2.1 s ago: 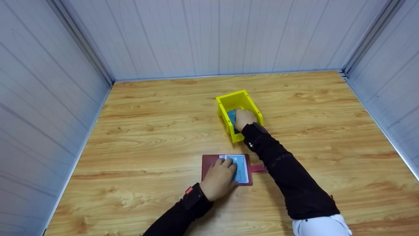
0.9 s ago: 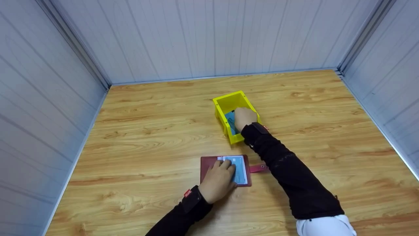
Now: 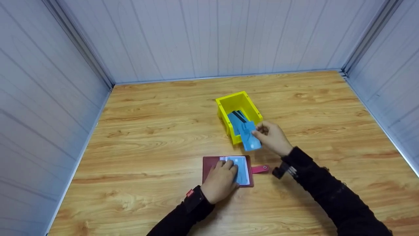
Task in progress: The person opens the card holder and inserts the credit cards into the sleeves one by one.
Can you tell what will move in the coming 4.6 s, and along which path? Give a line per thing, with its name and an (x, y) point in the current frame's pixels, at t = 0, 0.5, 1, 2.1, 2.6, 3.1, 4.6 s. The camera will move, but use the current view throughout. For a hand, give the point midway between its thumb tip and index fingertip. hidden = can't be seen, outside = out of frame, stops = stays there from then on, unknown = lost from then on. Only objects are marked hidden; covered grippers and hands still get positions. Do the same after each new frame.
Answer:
blue credit card: (249, 136) (250, 157) (252, 159) stops
left hand: (236, 174) (236, 174) (237, 173) (240, 171) (244, 172) stops
right hand: (251, 131) (253, 153) stops

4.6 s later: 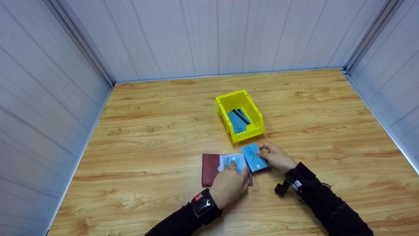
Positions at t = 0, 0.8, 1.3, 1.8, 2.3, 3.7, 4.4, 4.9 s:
blue credit card: (255, 157) (253, 157) (244, 158) (234, 162) (234, 166) (228, 167) (223, 167) (217, 168)
left hand: (245, 171) (212, 153) (209, 157) stops
right hand: (254, 151) (254, 151) (247, 153) (236, 156) (235, 159) (231, 160) (226, 159) (222, 160)

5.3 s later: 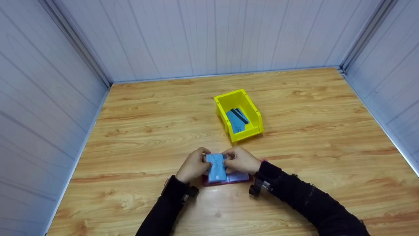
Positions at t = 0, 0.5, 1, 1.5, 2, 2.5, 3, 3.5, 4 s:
left hand: (208, 158) (208, 160) (214, 161) (220, 171) stops
right hand: (220, 159) (227, 158) (232, 155) (239, 131) (239, 111) (235, 118) (237, 120) (236, 122) (236, 118)

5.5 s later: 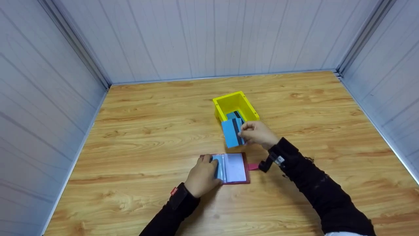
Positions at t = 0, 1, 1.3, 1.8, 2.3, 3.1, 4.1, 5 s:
blue credit card with black stripe: (233, 132) (233, 158) (233, 158) (231, 159) (231, 159) (219, 161) (219, 165) (216, 161)
left hand: (217, 172) (219, 169) (219, 162) (222, 150) (222, 153) (212, 151) (211, 156) (208, 154)
right hand: (237, 132) (238, 157) (238, 158) (237, 158) (237, 159) (242, 162) stops

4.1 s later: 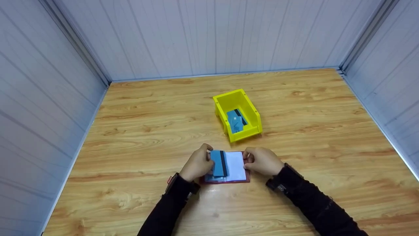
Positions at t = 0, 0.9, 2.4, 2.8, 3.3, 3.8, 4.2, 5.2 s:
blue credit card with black stripe: (219, 163) (216, 160) (221, 166) (224, 166) (228, 166) (231, 166) stops
left hand: (211, 155) (207, 153) (214, 158) (216, 157) (219, 156) (222, 156) (224, 154) (222, 159)

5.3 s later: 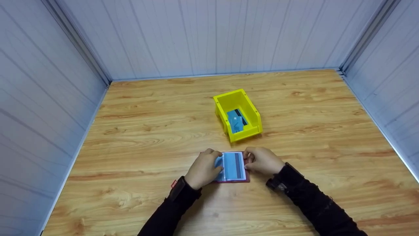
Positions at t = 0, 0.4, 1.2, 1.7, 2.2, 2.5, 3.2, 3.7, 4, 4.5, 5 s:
right hand: (243, 163) (242, 161) (238, 118) (233, 120) (233, 122) (233, 123) (233, 117) (233, 120) (237, 120) (240, 114) (242, 126)

